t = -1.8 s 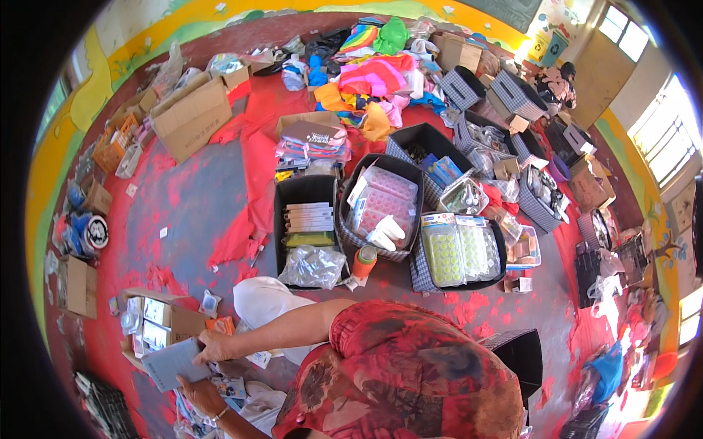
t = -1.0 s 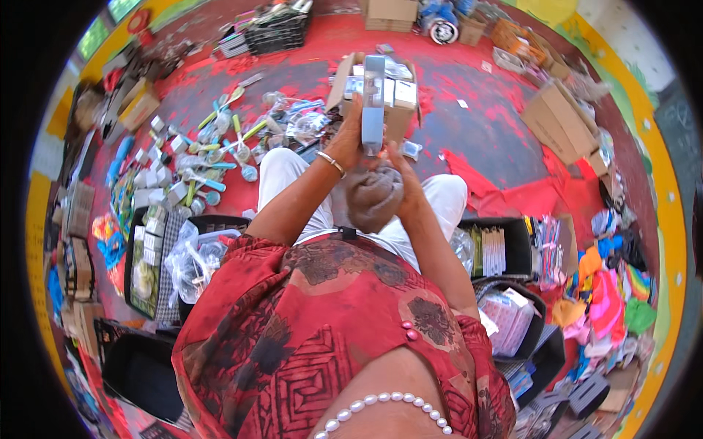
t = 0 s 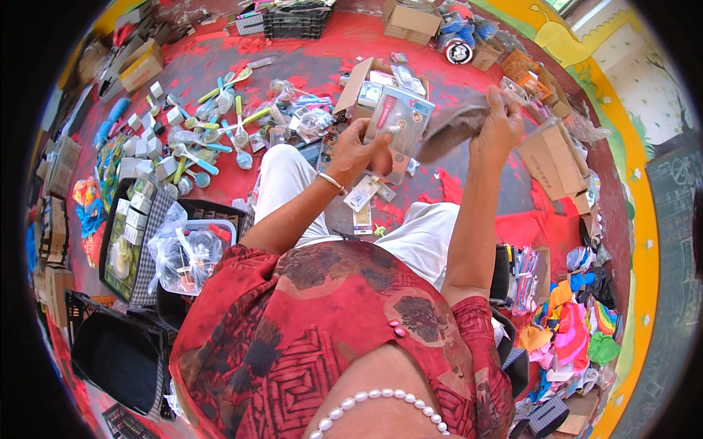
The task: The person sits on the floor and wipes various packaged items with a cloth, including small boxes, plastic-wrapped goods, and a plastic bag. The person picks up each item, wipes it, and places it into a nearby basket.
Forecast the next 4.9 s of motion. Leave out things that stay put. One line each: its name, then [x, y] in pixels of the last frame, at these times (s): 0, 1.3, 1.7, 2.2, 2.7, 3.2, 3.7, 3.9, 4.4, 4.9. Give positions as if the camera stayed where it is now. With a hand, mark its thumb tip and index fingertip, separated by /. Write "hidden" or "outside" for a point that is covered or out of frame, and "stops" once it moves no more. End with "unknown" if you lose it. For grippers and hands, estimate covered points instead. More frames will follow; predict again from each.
blue earphone box: [397, 133] [402, 129] [404, 109] [408, 106] [439, 103] [424, 121] [423, 135] [397, 118] stops
grey-brown wiping cloth: [453, 128] [439, 150] [489, 150] [425, 139] [431, 177] [438, 174] [467, 139] [474, 147] [395, 147] [440, 176]
left hand: [387, 136]/[380, 124] [396, 102]/[407, 107] [396, 101]/[399, 103] [406, 116]/[395, 91] [411, 141]/[407, 100] [412, 172]/[414, 112] [407, 183]/[411, 119] [392, 123]/[406, 132] [387, 111]/[412, 130] [385, 103]/[407, 123]
right hand: [492, 88]/[490, 92] [426, 142]/[432, 135] [501, 123]/[503, 124] [426, 138]/[430, 129] [423, 123]/[462, 99] [446, 128]/[463, 94] [483, 102]/[481, 104] [508, 107]/[501, 110] [390, 121]/[397, 118] [456, 129]/[453, 131]

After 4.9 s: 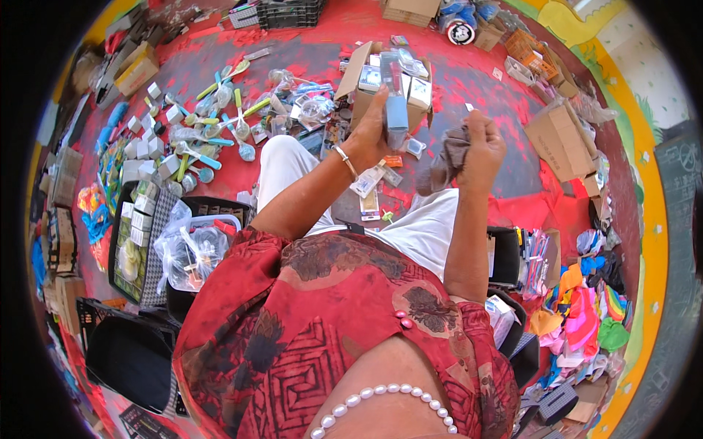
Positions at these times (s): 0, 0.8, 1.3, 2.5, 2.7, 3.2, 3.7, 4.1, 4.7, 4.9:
blue earphone box: [393, 99] [505, 118] [501, 261] [484, 259] [481, 257] [481, 262] [482, 260] hidden hidden hidden
grey-brown wiping cloth: [445, 160] [483, 189] [480, 299] hidden hidden hidden hidden [486, 191] [365, 211] [364, 207]
left hand: [384, 86]/[408, 107] [409, 100]/[412, 87] [352, 116]/[358, 114] [362, 129]/[364, 129] [365, 132]/[366, 133] [362, 143]/[358, 146] [377, 145]/[375, 143] [372, 137]/[367, 132] [357, 139]/[354, 132] [355, 142]/[354, 132]
right hand: [459, 111]/[457, 114] [499, 154]/[502, 148] [495, 276]/[499, 276] [481, 274]/[487, 272] [481, 269]/[490, 264] [475, 269]/[491, 257] [478, 267]/[489, 258] [471, 177]/[476, 182] [362, 192]/[374, 193] [364, 189]/[374, 194]

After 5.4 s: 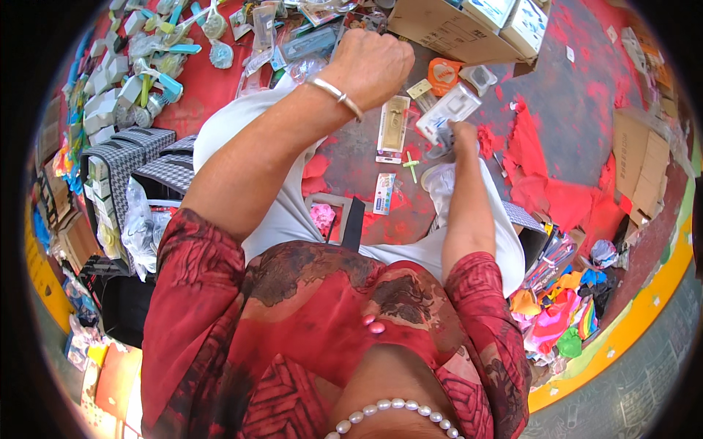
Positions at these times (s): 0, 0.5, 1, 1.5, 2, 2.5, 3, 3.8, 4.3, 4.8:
grey-brown wiping cloth: [443, 143] [482, 175] [544, 140] [544, 89] [537, 144] [528, 151] [529, 147] [541, 94] [569, 133] [515, 60]
white charger blister pack: [448, 112] [500, 107] [504, 84] [522, 94] [546, 107] [535, 118] [549, 115] [529, 102] [537, 132] [485, 76]
left hand: [391, 67]/[389, 58] [491, 70]/[484, 83] [483, 80]/[491, 71] [498, 85]/[506, 69] [511, 103]/[516, 81] [504, 49]/[518, 76] [513, 101]/[505, 37] [485, 129]/[522, 52] [506, 85]/[541, 107] [454, 20]/[502, 42]
right hand: [446, 120]/[450, 124] [497, 108]/[487, 112] [597, 115]/[578, 104] [517, 112]/[519, 97] [586, 125]/[574, 113] [562, 106]/[563, 103] [568, 105]/[568, 104] [540, 82]/[553, 84] [615, 153]/[608, 140] [471, 85]/[488, 64]

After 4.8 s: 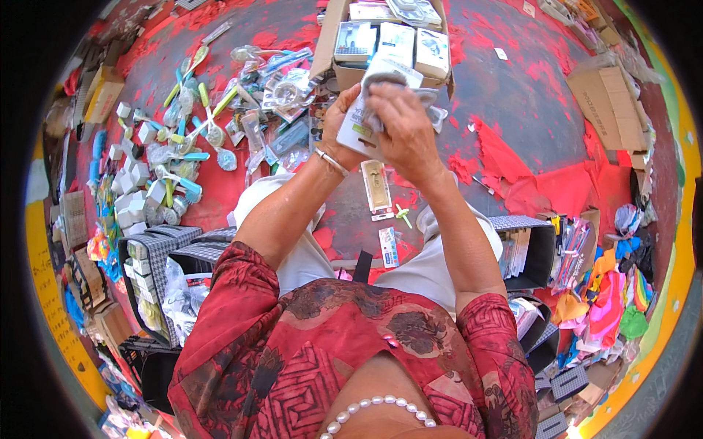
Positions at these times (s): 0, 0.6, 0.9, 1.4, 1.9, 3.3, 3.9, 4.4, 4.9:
grey-brown wiping cloth: [387, 88] [483, 102] [419, 94] [461, 83] [500, 111] [399, 125] [401, 169] [419, 260] [482, 211]
white charger blister pack: [373, 110] [382, 104] [379, 101] [405, 133] [401, 134] [374, 110] [363, 148] [399, 238] [368, 235]
left hand: [349, 85]/[385, 81] [359, 104]/[403, 91] [355, 95]/[390, 88] [396, 152]/[411, 119] [378, 146]/[402, 118] [360, 83]/[396, 92] [345, 121]/[373, 117] [401, 246]/[421, 192] [341, 196]/[406, 190]
right hand: [370, 120]/[370, 101] [510, 91]/[495, 84] [399, 121]/[400, 101] [436, 87]/[436, 70] [521, 84]/[512, 83] [392, 124]/[394, 108] [397, 169]/[399, 155] [435, 255]/[432, 242] [489, 170]/[499, 128]

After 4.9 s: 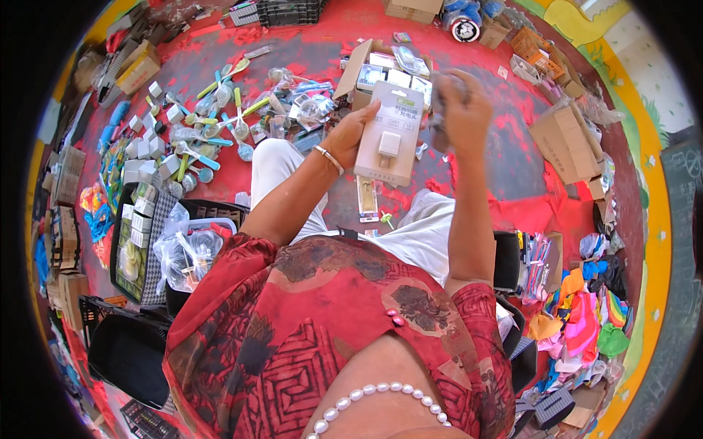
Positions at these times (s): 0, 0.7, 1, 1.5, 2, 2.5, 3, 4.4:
grey-brown wiping cloth: [444, 110] [453, 126] [420, 129] [439, 133] [410, 138] [452, 145] [423, 79] [454, 141]
white charger blister pack: [389, 133] [390, 111] [395, 113] [404, 100] [386, 86] [392, 95] [401, 131] [408, 129]
left hand: [383, 101]/[410, 112] [370, 80]/[405, 87] [376, 77]/[412, 85] [381, 69]/[417, 74] [361, 55]/[405, 58] [362, 61]/[405, 64] [380, 84]/[426, 104] [379, 76]/[426, 88]
right hand: [442, 84]/[446, 77] [454, 102]/[456, 100] [415, 129]/[418, 117] [421, 149]/[423, 139] [400, 149]/[401, 142] [463, 124]/[459, 126] [432, 65]/[441, 68] [456, 83]/[455, 84]

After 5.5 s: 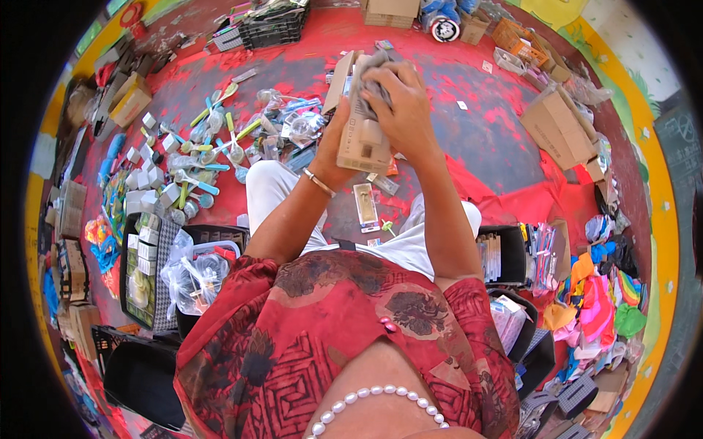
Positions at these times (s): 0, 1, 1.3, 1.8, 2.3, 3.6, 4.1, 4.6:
grey-brown wiping cloth: [375, 86] [419, 140] [348, 117] [370, 125] [429, 117] [403, 160] [469, 147] [460, 162]
white charger blister pack: [366, 119] [362, 110] [355, 95] [351, 95] [372, 104] [344, 102] [408, 63] [440, 82]
left hand: [331, 96]/[378, 93] [339, 92]/[381, 89] [330, 86]/[379, 84] [316, 76]/[367, 68] [348, 90]/[379, 88] [339, 107]/[342, 97] [379, 65]/[403, 64] [426, 72]/[432, 60]
right hand: [372, 90]/[374, 79] [427, 108]/[426, 102] [350, 134]/[341, 127] [369, 137]/[366, 129] [428, 105]/[431, 98] [409, 124]/[397, 130] [414, 112]/[418, 113] [482, 124]/[470, 134]

